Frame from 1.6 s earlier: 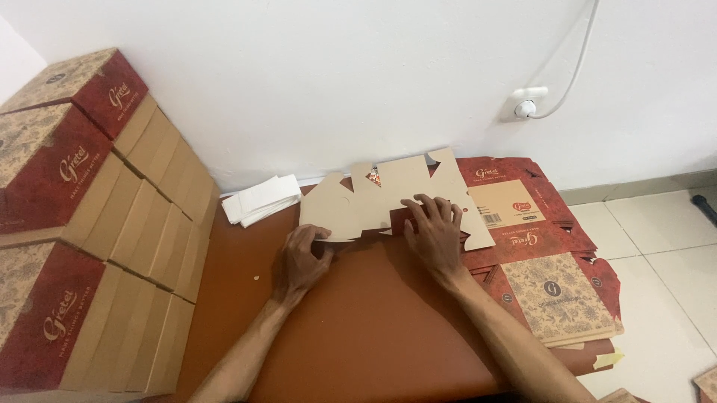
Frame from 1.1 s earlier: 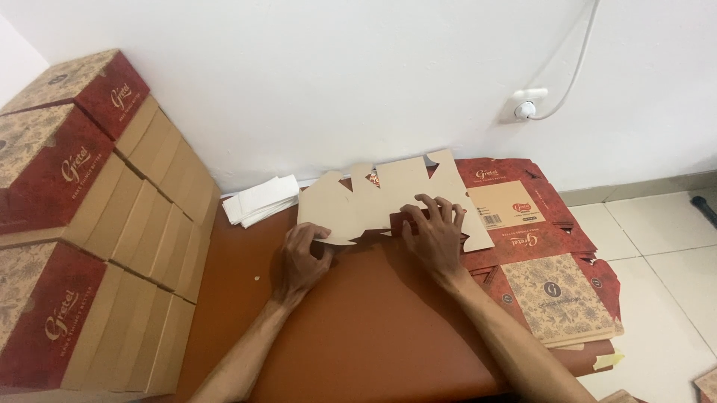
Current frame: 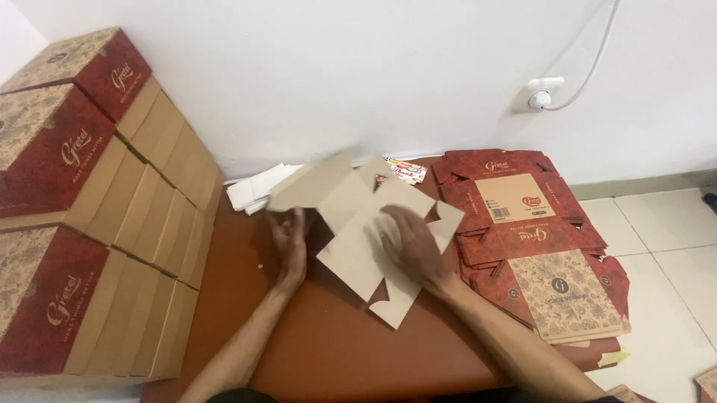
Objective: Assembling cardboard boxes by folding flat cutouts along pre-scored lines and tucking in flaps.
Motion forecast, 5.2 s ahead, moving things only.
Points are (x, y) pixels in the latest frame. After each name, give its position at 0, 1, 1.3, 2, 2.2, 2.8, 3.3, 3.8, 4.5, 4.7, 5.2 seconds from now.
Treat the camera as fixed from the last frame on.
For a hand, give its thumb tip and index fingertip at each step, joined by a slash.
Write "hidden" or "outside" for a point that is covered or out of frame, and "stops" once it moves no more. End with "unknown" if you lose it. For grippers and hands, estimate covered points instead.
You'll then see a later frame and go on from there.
red and tan cardboard box cutout: (367, 229) (364, 228) (365, 229) (369, 217) (371, 217) (382, 222) (372, 220) (367, 215) (367, 214) stops
left hand: (304, 209)/(284, 204) (322, 222)/(315, 221) (323, 228)/(305, 203) (338, 243)/(314, 208) (339, 243)/(315, 211) (340, 243)/(319, 221) (339, 242)/(322, 214) (344, 240)/(335, 219) (340, 232)/(334, 209) (319, 224)/(311, 208) (282, 237)/(255, 225)
right hand: (381, 236)/(381, 209) (409, 215)/(423, 189) (420, 218)/(412, 207) (423, 208)/(420, 199) (412, 210)/(427, 196) (383, 241)/(370, 232) (389, 232)/(385, 227) (394, 227)/(387, 220) (389, 222)/(387, 223) stops

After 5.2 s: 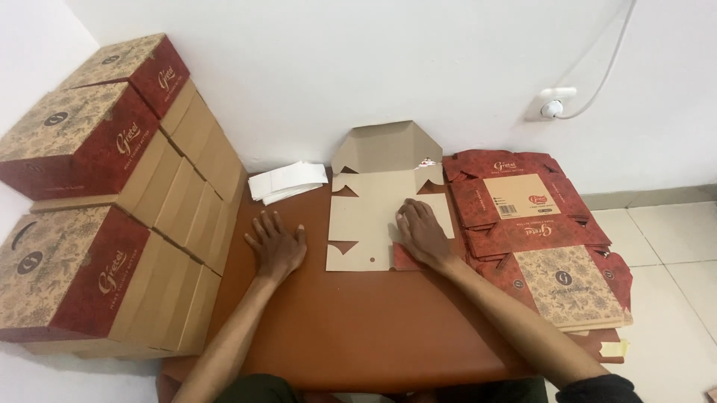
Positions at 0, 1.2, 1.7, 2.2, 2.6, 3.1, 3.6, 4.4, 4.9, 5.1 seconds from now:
red and tan cardboard box cutout: (384, 201) (388, 203) (389, 200) (378, 208) (378, 209) (378, 211) (380, 220) (380, 230) stops
left hand: (300, 227)/(275, 215) (364, 273)/(372, 238) (352, 254)/(349, 246) (347, 243)/(345, 235) (363, 260)/(361, 237) (363, 272)/(364, 259) (349, 283)/(367, 273) (338, 236)/(334, 223) (350, 244)/(352, 225) (367, 272)/(370, 250)
right hand: (399, 215)/(401, 217) (400, 229)/(409, 238) (409, 235)/(426, 231) (401, 239)/(411, 231) (409, 224)/(418, 212) (425, 199)/(434, 196) (419, 219)/(419, 204) (398, 243)/(395, 235) (396, 243)/(397, 229) (398, 250)/(399, 231)

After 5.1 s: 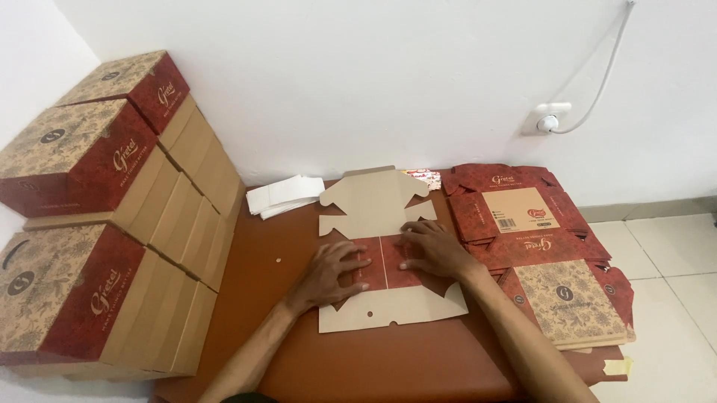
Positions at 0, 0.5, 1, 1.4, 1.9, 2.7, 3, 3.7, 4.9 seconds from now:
red and tan cardboard box cutout: (379, 249) (380, 249) (377, 260) (377, 258) (371, 249) (425, 213) (433, 212) (425, 216) (406, 228)
left hand: (367, 288)/(370, 265) (369, 298)/(370, 263) (339, 299)/(365, 259) (343, 287)/(360, 244) (321, 256)/(336, 229) (358, 289)/(364, 246) (361, 282)/(370, 264) (358, 267)/(354, 266) (354, 256)/(353, 251)
right hand: (399, 265)/(400, 246) (402, 235)/(417, 204) (418, 220)/(428, 202) (416, 228)/(421, 219) (419, 228)/(431, 212) (456, 222)/(464, 197) (456, 215)/(470, 205) (406, 271)/(400, 253) (390, 258)/(383, 241)

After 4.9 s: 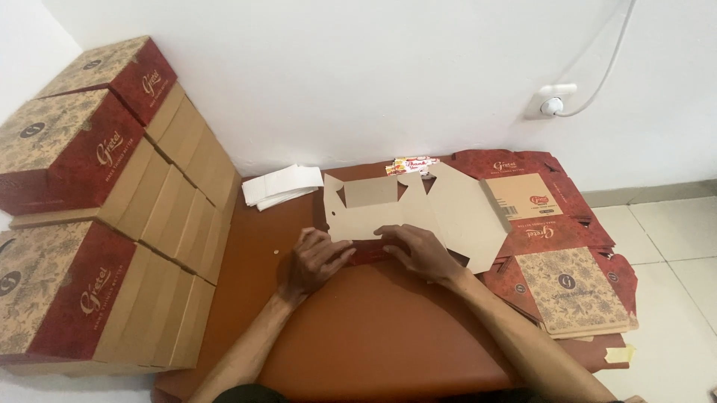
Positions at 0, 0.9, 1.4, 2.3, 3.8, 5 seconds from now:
red and tan cardboard box cutout: (403, 218) (405, 220) (406, 219) (403, 224) (383, 216) (370, 240)
left hand: (351, 248)/(349, 243) (357, 250)/(350, 250) (363, 253)/(357, 241) (368, 252)/(365, 248) (367, 277)/(366, 262) (363, 294)/(362, 270)
right hand: (387, 250)/(379, 232) (381, 254)/(373, 241) (380, 260)/(373, 233) (460, 271)/(427, 247) (382, 257)/(386, 258) (417, 216)/(409, 215)

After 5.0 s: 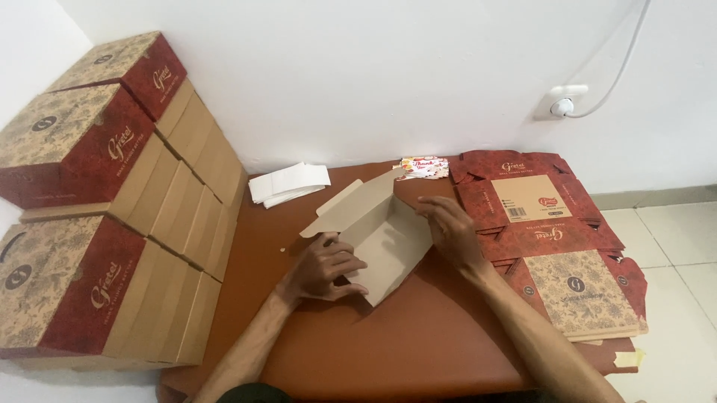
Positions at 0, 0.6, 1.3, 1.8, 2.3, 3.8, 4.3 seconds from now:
red and tan cardboard box cutout: (375, 237) (372, 226) (366, 209) stops
left hand: (368, 291)/(367, 267) (356, 273)/(356, 270) (360, 243)/(359, 244) (366, 247)/(356, 235) (362, 246)/(358, 225) (357, 241)/(349, 240) (363, 245)/(364, 236)
right hand: (423, 214)/(415, 213) (400, 234)/(408, 235) (414, 223)/(406, 215) (385, 245)/(391, 241) (388, 244)/(393, 239) (386, 241)/(387, 231) (381, 249)/(384, 242)

